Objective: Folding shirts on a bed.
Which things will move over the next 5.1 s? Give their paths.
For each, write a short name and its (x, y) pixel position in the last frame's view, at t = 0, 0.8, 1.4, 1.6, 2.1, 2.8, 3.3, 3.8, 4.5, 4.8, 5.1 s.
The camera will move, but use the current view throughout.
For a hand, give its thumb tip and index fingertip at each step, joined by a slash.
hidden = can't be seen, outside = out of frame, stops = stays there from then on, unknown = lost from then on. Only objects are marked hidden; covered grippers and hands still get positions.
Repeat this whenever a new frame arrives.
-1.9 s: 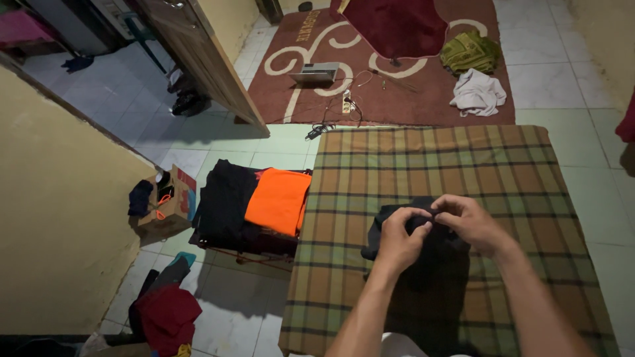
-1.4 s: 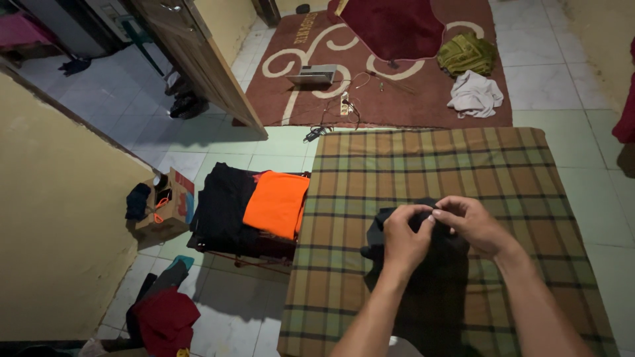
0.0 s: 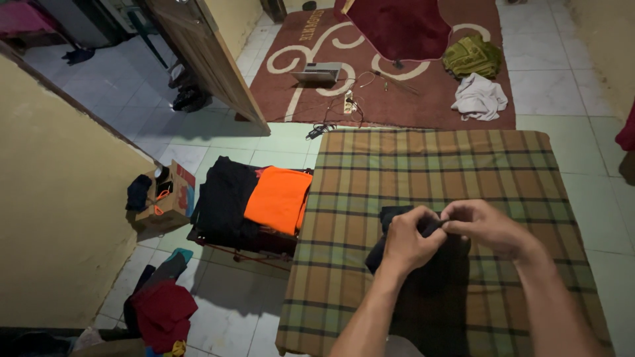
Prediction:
left hand: (445, 228)/(436, 218) (440, 227)/(428, 225) (443, 222)/(439, 214) (440, 223)/(437, 216) (440, 225)/(437, 217) (438, 228)/(435, 222) (434, 225)/(427, 217) (435, 230)/(425, 219) (435, 235)/(428, 226) (431, 233)/(423, 225) (432, 241)/(427, 227)
right hand: (445, 227)/(443, 226) (437, 228)/(435, 227) (449, 216)/(443, 216) (451, 213)/(442, 213) (445, 217)/(442, 216) (443, 220)/(437, 215) (437, 222)/(431, 217) (435, 227)/(431, 224) (438, 229)/(435, 229) (436, 225)/(429, 226) (431, 228)/(429, 233)

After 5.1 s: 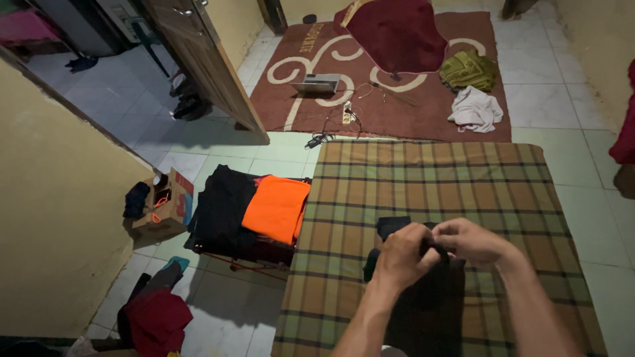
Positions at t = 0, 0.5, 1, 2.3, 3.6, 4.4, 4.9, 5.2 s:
black polo shirt: (435, 276) (435, 273) (431, 271) (428, 263) (434, 264) (438, 265) (433, 268) (431, 269)
left hand: (435, 250)/(429, 236) (432, 251)/(432, 238) (431, 238)/(421, 225) (418, 248)/(417, 244) (433, 232)/(429, 221) (442, 234)/(428, 229) (438, 236)/(432, 232) (433, 234)/(431, 238)
right hand: (432, 237)/(431, 242) (431, 234)/(436, 243) (439, 232)/(439, 239) (452, 211)/(443, 211) (438, 224)/(433, 222) (439, 233)/(435, 233) stops

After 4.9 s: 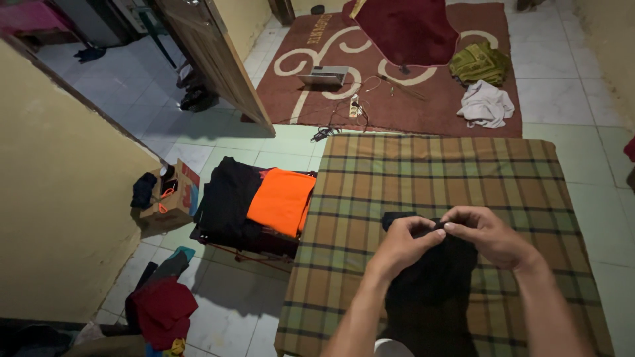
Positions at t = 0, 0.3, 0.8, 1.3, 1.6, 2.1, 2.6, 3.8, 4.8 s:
black polo shirt: (437, 266) (434, 267) (441, 266) (440, 265) (442, 260) (438, 265) (433, 252) (431, 244) (417, 251)
left hand: (442, 234)/(437, 229) (437, 232)/(436, 235) (437, 230)/(428, 224) (434, 228)/(427, 222) (434, 229)/(439, 216) (440, 213)/(428, 220) (417, 211)/(402, 209) (413, 211)/(427, 190) (446, 200)/(474, 134)
right hand: (448, 227)/(442, 226) (443, 227)/(437, 227) (442, 228)/(436, 226) (438, 227)/(435, 227) (443, 216)/(438, 219) (440, 217)/(440, 222) (454, 211)/(449, 211) (459, 224)/(452, 214) (445, 207)/(442, 197)

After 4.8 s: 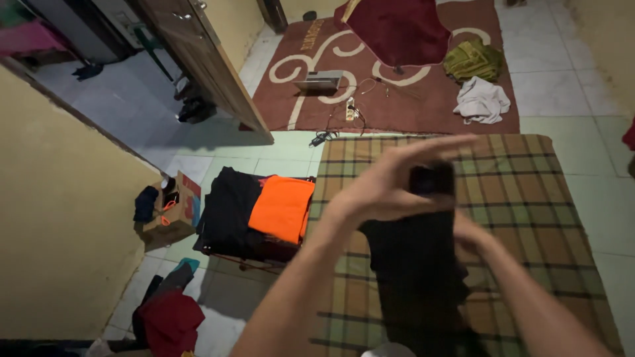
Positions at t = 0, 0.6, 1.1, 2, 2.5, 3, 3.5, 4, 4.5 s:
black polo shirt: (419, 253) (415, 215) (431, 291) (415, 245) (415, 246) (423, 242) (420, 250) (429, 278) (430, 275)
left hand: (448, 203)/(474, 137) (327, 157)/(325, 148) (325, 190)/(344, 172) (360, 239)/(341, 215) (369, 301)/(348, 284) (360, 278)/(359, 279) (377, 297)/(371, 288) (380, 351)/(370, 341) (365, 327)/(385, 346)
right hand: (444, 207)/(441, 197) (528, 209)/(527, 199) unknown

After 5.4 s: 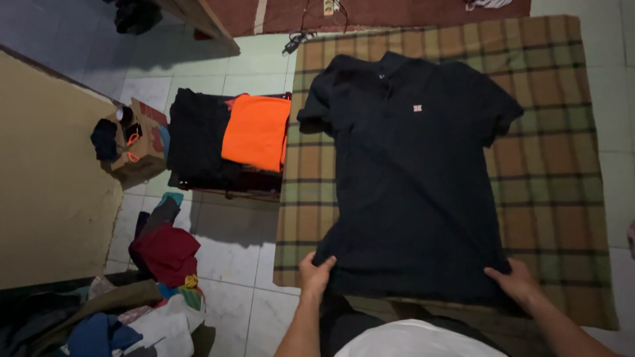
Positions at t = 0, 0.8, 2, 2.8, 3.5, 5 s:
black polo shirt: (412, 178) (413, 181) (410, 159) (415, 147) (424, 131) (435, 147)
left hand: (333, 259)/(326, 254) (318, 285)/(309, 288) (366, 136)/(355, 105) (332, 70)/(318, 59) (315, 58)/(306, 53) (296, 72)/(299, 79)
right hand: (486, 268)/(492, 265) (507, 287)/(525, 284) (495, 113)/(506, 106) (511, 76)/(519, 67) (555, 23)/(575, 2) (518, 78)/(536, 55)

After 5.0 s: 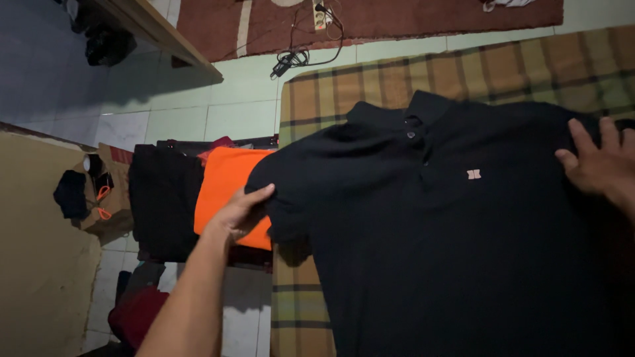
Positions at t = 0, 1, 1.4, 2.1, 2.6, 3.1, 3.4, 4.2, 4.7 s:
black polo shirt: (461, 263) (462, 282) (455, 286) (437, 296) (425, 290) (433, 295) (436, 296) (426, 283) (434, 286)
left hand: (270, 183)/(277, 179) (336, 265)/(322, 267) (302, 270)/(302, 271) (326, 333)/(324, 326) (304, 355)/(299, 353) outside outside outside outside/(310, 356)
right hand: (560, 149)/(583, 121) (420, 285)/(425, 248) (419, 305)/(420, 268) (444, 335)/(456, 299) outside/(490, 323) outside outside outside outside

